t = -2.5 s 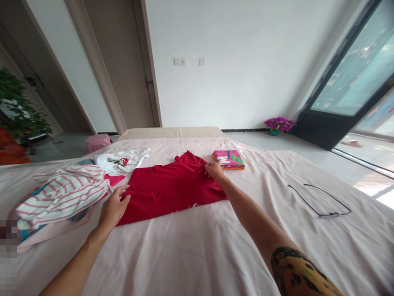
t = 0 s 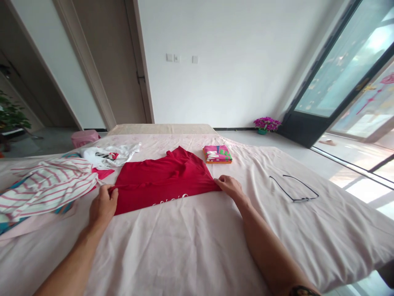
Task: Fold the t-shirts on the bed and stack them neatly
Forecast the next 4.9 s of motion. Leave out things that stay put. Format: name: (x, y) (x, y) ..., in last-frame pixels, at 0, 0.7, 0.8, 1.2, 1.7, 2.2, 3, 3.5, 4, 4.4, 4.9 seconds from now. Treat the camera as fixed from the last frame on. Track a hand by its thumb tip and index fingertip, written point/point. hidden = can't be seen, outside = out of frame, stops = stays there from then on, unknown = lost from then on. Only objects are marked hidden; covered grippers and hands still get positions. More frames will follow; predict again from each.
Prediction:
left hand: (116, 188)/(113, 186) (114, 190)/(110, 190) (115, 192)/(110, 191) (125, 190)/(130, 184) (140, 197)/(141, 184) (134, 197)/(129, 184) (171, 172)/(170, 168) (169, 170)/(169, 171) (172, 183)/(171, 172) (138, 182)/(136, 173) (139, 181)/(137, 172)
right hand: (217, 179)/(219, 185) (216, 181)/(217, 183) (216, 182)/(217, 183) (216, 175)/(215, 176) (198, 187)/(198, 176) (207, 182)/(206, 175) (194, 164)/(196, 163) (197, 163)/(197, 164) (186, 173)/(187, 165) (190, 162)/(189, 159) (185, 150)/(184, 148)

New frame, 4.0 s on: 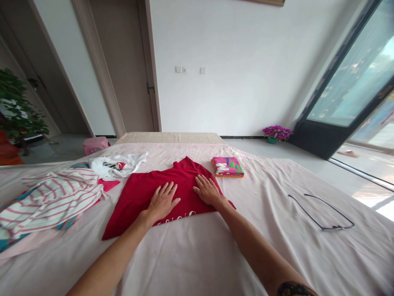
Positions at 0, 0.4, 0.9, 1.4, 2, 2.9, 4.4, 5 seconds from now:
red t-shirt with white lettering: (179, 192) (171, 196) (170, 195) (171, 196) (167, 199) (170, 201) stops
left hand: (179, 199)/(178, 186) (143, 196)/(141, 186) (144, 195)/(143, 185) (142, 194)/(142, 185) (129, 180)/(133, 172) (122, 191)/(129, 179) (120, 208)/(130, 206) (150, 203)/(151, 192)
right hand: (194, 188)/(195, 179) (198, 175)/(197, 172) (192, 162)/(191, 159) (193, 173)/(188, 172) (199, 182)/(201, 172) (210, 181)/(207, 174) (221, 182)/(222, 179) (217, 178)/(216, 172)

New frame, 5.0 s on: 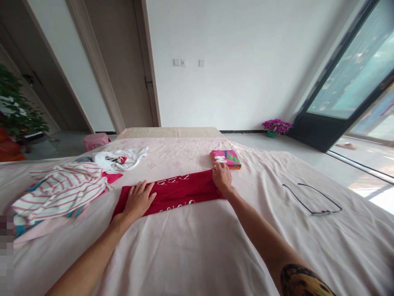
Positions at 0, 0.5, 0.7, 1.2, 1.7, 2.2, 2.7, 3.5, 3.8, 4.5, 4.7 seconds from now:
left hand: (152, 193)/(153, 183) (158, 197)/(159, 184) (149, 197)/(148, 185) (136, 198)/(134, 187) (135, 197)/(134, 187) (135, 197)/(133, 187) (134, 197)/(133, 188) (134, 197)/(133, 188) (134, 196)/(133, 188) (136, 197)/(139, 188) (140, 200)/(141, 190)
right hand: (215, 169)/(214, 164) (201, 183)/(204, 173) (205, 183)/(207, 174) (228, 180)/(223, 178) (235, 196)/(227, 192) (227, 190)/(225, 193) (231, 191)/(226, 190) (229, 200)/(223, 197) (231, 191)/(225, 192) (219, 187)/(221, 189) (225, 188)/(225, 193)

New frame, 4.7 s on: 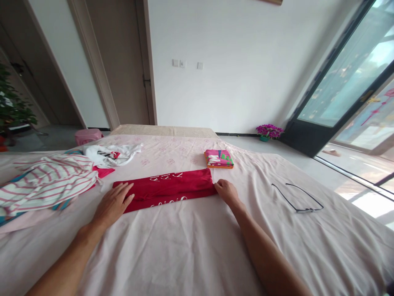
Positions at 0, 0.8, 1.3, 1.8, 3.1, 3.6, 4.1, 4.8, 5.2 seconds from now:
red t-shirt with white lettering: (166, 190) (164, 189) (165, 188) (164, 189) (166, 188) (164, 189) (164, 189) (185, 185) (186, 184)
left hand: (132, 194)/(133, 184) (143, 198)/(148, 189) (120, 202)/(125, 198) (115, 197)/(114, 203) (131, 192)/(129, 181) (118, 193)/(107, 184) (125, 188)/(123, 190) (179, 177)/(176, 180) (182, 178)/(180, 179)
right hand: (217, 185)/(217, 190) (201, 188)/(200, 178) (200, 188)/(200, 178) (200, 188)/(200, 178) (198, 181)/(197, 174) stops

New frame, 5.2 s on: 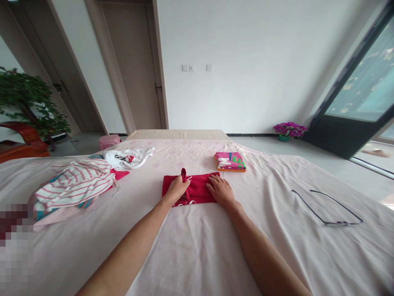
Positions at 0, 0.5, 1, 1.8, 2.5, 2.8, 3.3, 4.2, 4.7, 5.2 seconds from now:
red t-shirt with white lettering: (195, 188) (194, 189) (191, 189) (171, 192) (171, 193) (169, 194) (171, 193) (163, 193) (176, 193) (186, 190)
left hand: (190, 182)/(188, 183) (186, 190)/(184, 180) (169, 182)/(161, 177) (156, 186)/(154, 178) (173, 190)/(168, 180) (161, 182)/(163, 177) (171, 195)/(170, 184) (142, 190)/(143, 189) (171, 175)/(171, 170) (179, 177)/(181, 171)
right hand: (208, 184)/(208, 178) (208, 184)/(208, 178) (216, 178)/(212, 178) (221, 177)/(216, 180) (216, 181)/(215, 186) (216, 182)/(215, 187) (215, 184)/(213, 184) (165, 200)/(164, 185) (182, 178)/(176, 179) (188, 183)/(187, 180)

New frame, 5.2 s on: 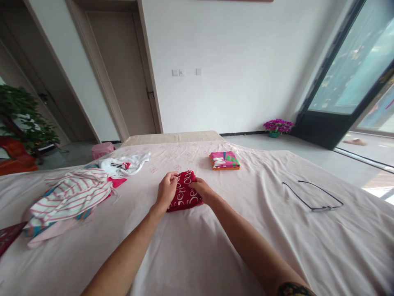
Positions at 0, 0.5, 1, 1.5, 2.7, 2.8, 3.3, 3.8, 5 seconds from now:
red t-shirt with white lettering: (184, 191) (185, 191) (184, 194) (183, 193) (184, 194) (184, 194) (185, 193) (185, 193) (198, 179)
left hand: (176, 180)/(179, 174) (188, 191)/(187, 181) (180, 191)/(180, 182) (167, 188)/(171, 184) (180, 188)/(182, 181) (180, 189)/(180, 180) (164, 193)/(161, 186) (178, 193)/(174, 190) (170, 191)/(167, 186)
right hand: (186, 184)/(185, 182) (190, 185)/(189, 174) (192, 194)/(190, 182) (203, 204)/(192, 200) (184, 189)/(185, 180) (186, 189)/(188, 179) (208, 186)/(205, 182) (209, 207)/(210, 203) (205, 177)/(207, 174)

